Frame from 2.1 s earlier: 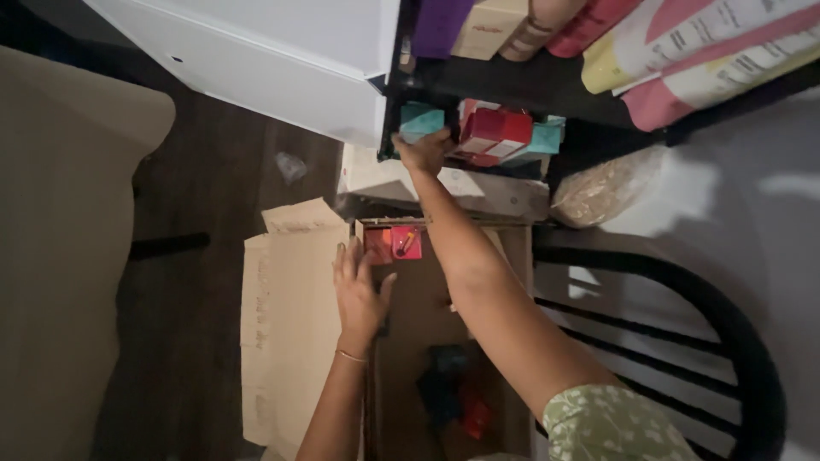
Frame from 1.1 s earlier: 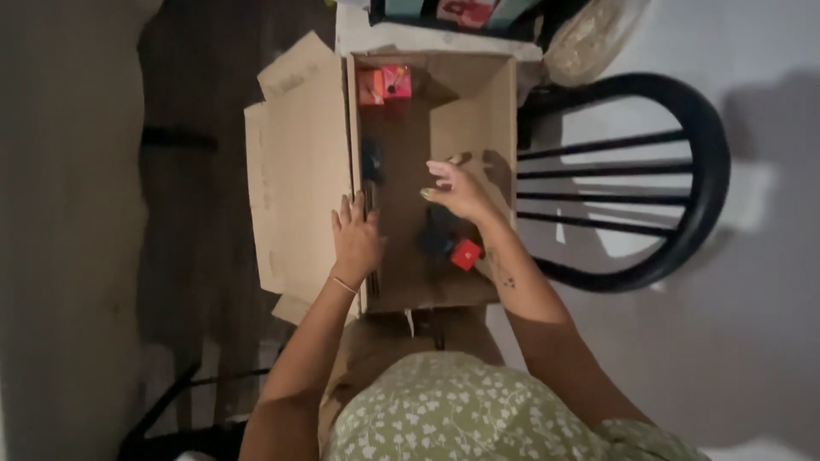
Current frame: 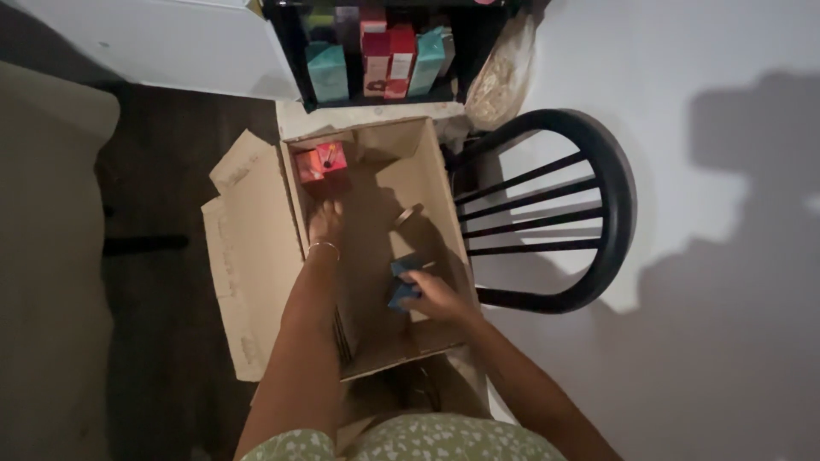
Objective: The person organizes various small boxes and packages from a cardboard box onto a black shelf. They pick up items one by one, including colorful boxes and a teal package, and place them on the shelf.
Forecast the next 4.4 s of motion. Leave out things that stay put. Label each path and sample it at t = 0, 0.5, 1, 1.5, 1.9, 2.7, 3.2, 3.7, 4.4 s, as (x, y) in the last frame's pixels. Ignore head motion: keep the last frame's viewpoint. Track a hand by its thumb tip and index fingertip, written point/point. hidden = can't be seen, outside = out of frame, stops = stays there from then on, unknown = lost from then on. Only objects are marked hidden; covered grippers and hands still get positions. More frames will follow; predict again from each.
dark blue carton: hidden (378, 227) (388, 181) (358, 159) (357, 128) (339, 101) (340, 94) (338, 86) (328, 65)
left hand: (338, 207)/(339, 189) (360, 253)/(378, 194) (363, 216)/(321, 134) (365, 180)/(336, 156) (352, 156)/(325, 123) (329, 111)/(318, 90) (334, 105)/(322, 95) (338, 110)/(332, 104) (320, 145)/(322, 140)
right hand: (402, 304)/(401, 273) (408, 215)/(397, 219) (427, 169)/(397, 169) (399, 147)/(385, 158) (383, 132)/(373, 140) (341, 85)/(344, 95) (346, 72)/(351, 85) (338, 52)/(353, 89) (355, 142)/(348, 119)

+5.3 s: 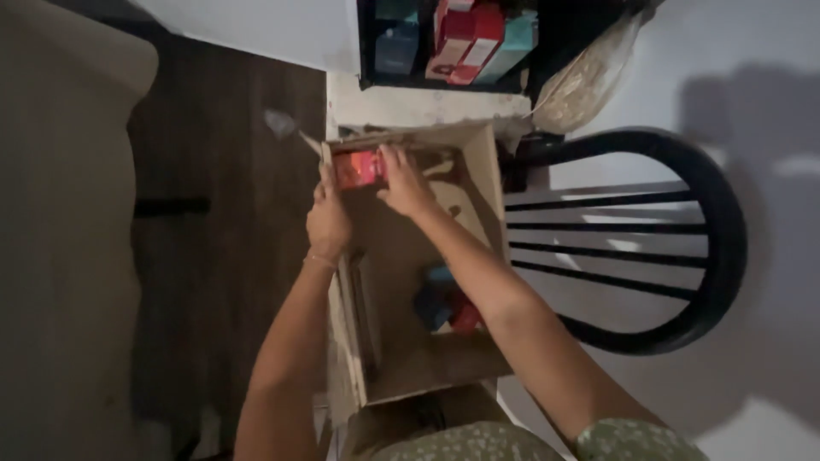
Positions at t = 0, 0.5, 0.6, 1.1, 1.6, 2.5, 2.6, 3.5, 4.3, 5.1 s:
tall orange carton: (346, 170) (368, 181) (372, 183) (394, 193) (460, 179) (434, 198) (426, 192) (426, 136) (458, 175) (483, 139)
pink and white carton: (369, 166) hidden hidden hidden (499, 183) (462, 231) (461, 219) (428, 220) hidden (429, 212)
open cardboard box: (413, 262) (416, 269) (413, 271) (412, 270) (413, 285) stops
left hand: (334, 216)/(324, 164) (343, 184)/(339, 146) (349, 168)/(351, 134) (359, 166)/(369, 146) (424, 147)/(432, 142) (444, 213)/(423, 173) (441, 212)/(416, 170) (407, 145)/(404, 98) (458, 162)/(461, 118) (446, 176)/(451, 129)
right hand: (378, 195)/(382, 146) (368, 195)/(355, 160) (348, 185)/(357, 158) (404, 209)/(397, 176) (492, 186)/(481, 128) (442, 228)/(435, 149) (443, 228)/(443, 148) (414, 235)/(422, 215) (445, 220)/(443, 176) (491, 168)/(515, 122)

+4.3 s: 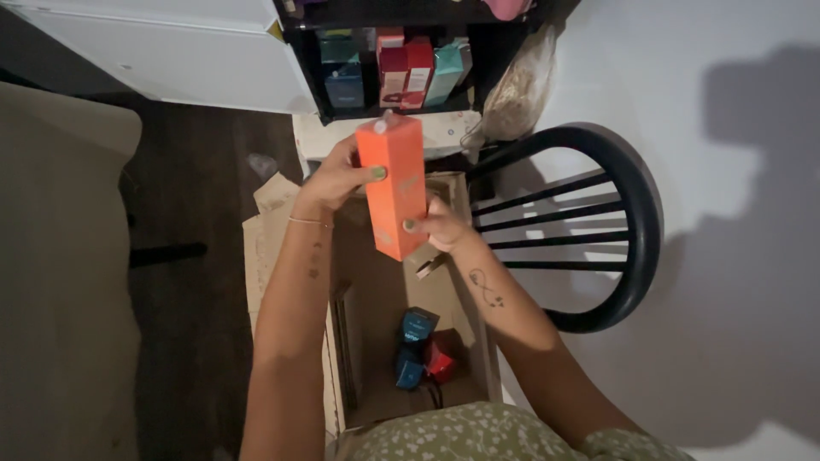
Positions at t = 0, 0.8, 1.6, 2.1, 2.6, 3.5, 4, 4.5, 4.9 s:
tall orange carton: (395, 187) (420, 155) (412, 119) (389, 94) (377, 69) (368, 62) (368, 66) (367, 49) (367, 49)
left hand: (389, 175)/(389, 138) (394, 190)/(393, 149) (370, 93)/(370, 79) (353, 100)/(363, 87) (350, 103)/(361, 86) (362, 99)/(372, 80) (368, 104)/(370, 89) (363, 175)/(365, 159) (404, 233)/(372, 200)
right hand: (400, 230)/(395, 191) (438, 179)/(453, 135) (415, 137)/(431, 103) (399, 110)/(403, 84) (390, 78)/(386, 47) (379, 51)/(376, 41) (381, 63)/(384, 75) (393, 169)/(389, 146) (413, 241)/(409, 213)

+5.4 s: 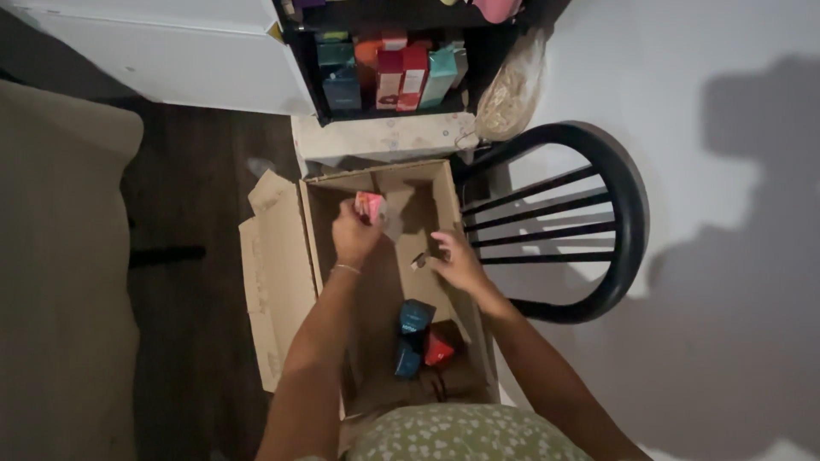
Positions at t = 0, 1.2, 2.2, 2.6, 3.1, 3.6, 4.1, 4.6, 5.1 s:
pink and white carton: (373, 211) (397, 203) (376, 180) (337, 117) (360, 75) (372, 63) (386, 84) (385, 80) (377, 83)
left hand: (380, 216)/(354, 204) (381, 181)/(360, 165) (381, 204)/(359, 161) (354, 136)/(322, 103) (369, 90)/(350, 59) (376, 82)/(359, 55) (381, 95)/(369, 70) (383, 92)/(369, 64) (370, 94)/(362, 73)
right hand: (431, 260)/(432, 232) (421, 252)/(415, 241) (399, 225)/(398, 191) (404, 157)/(403, 123) (402, 163)/(405, 135) (421, 95)/(467, 77) (431, 107)/(446, 92) (434, 98)/(458, 90) (436, 111)/(467, 101)

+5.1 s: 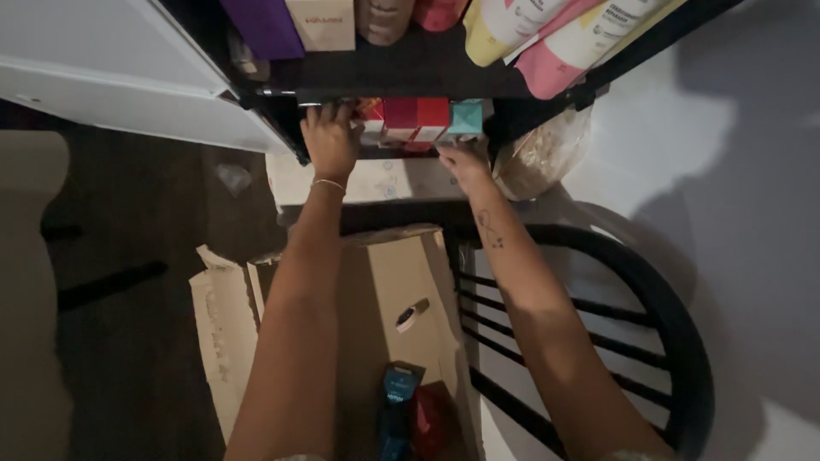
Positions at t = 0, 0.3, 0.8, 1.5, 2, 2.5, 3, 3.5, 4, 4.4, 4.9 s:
small red and white carton: (429, 417) (429, 417) (429, 417) (429, 417) (424, 396) (419, 375) (413, 281) (415, 282) (422, 285) (426, 281) (425, 289)
slim blue carton: (393, 435) (393, 435) (393, 435) (393, 435) (393, 390) (393, 351) (357, 308) stops
dark teal package: (400, 383) (400, 383) (400, 383) (400, 383) (403, 393) (404, 345) stops
left hand: (360, 131)/(350, 109) (351, 139)/(329, 116) (380, 288)/(377, 283) (393, 383)/(392, 374) (392, 421)/(411, 401) (391, 352)/(403, 335) (412, 306)/(397, 268) (419, 280)/(403, 265) (412, 272)/(403, 274) (419, 273)/(409, 277) (422, 275)/(413, 280)
right hand: (439, 143)/(476, 129) (440, 148)/(474, 133) (430, 235)/(438, 207) (434, 370)/(428, 345) (422, 401)/(421, 389) (410, 361)/(415, 345) (401, 283)/(427, 244) (427, 252)/(419, 252) (436, 255)/(420, 259) (441, 250)/(425, 252) (440, 259)/(428, 272)

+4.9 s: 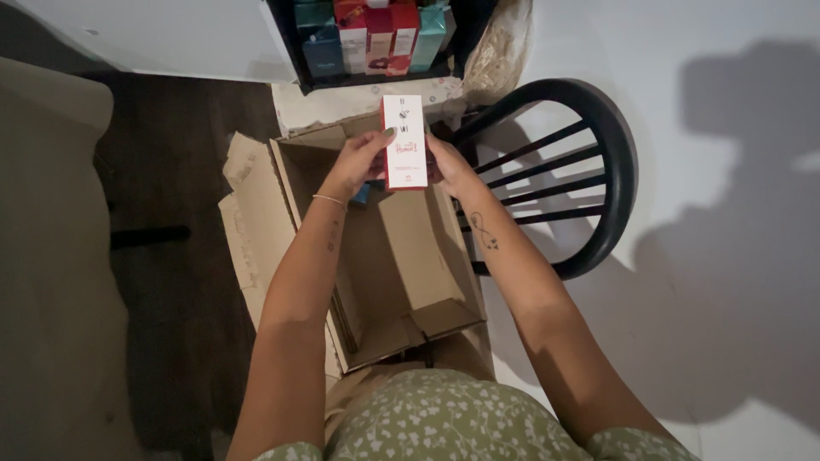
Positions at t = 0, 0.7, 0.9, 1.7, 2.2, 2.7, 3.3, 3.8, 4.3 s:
small red and white carton: (405, 141) (425, 125) (447, 103) (455, 48) (443, 61) (458, 41) stops
slim blue carton: (360, 195) (360, 195) (360, 195) (360, 195) (360, 195) (360, 195) (360, 195) (365, 193) (398, 185)
open cardboard box: (374, 243) (374, 243) (374, 243) (366, 228) (362, 220) (385, 237) stops
left hand: (401, 130)/(396, 143) (421, 149)/(403, 123) (431, 135)/(422, 100) (415, 124)/(416, 121) (413, 131)/(416, 118) (400, 156)/(400, 138) (365, 239)/(363, 228) (359, 245)/(370, 229) (398, 218)/(362, 179)
right hand: (416, 124)/(409, 145) (412, 144)/(437, 124) (432, 118)/(464, 94) (435, 61)/(464, 41) (437, 69)/(442, 66) (437, 96)/(449, 64) (396, 203)/(392, 170) (368, 208)/(368, 184) (408, 168)/(418, 144)

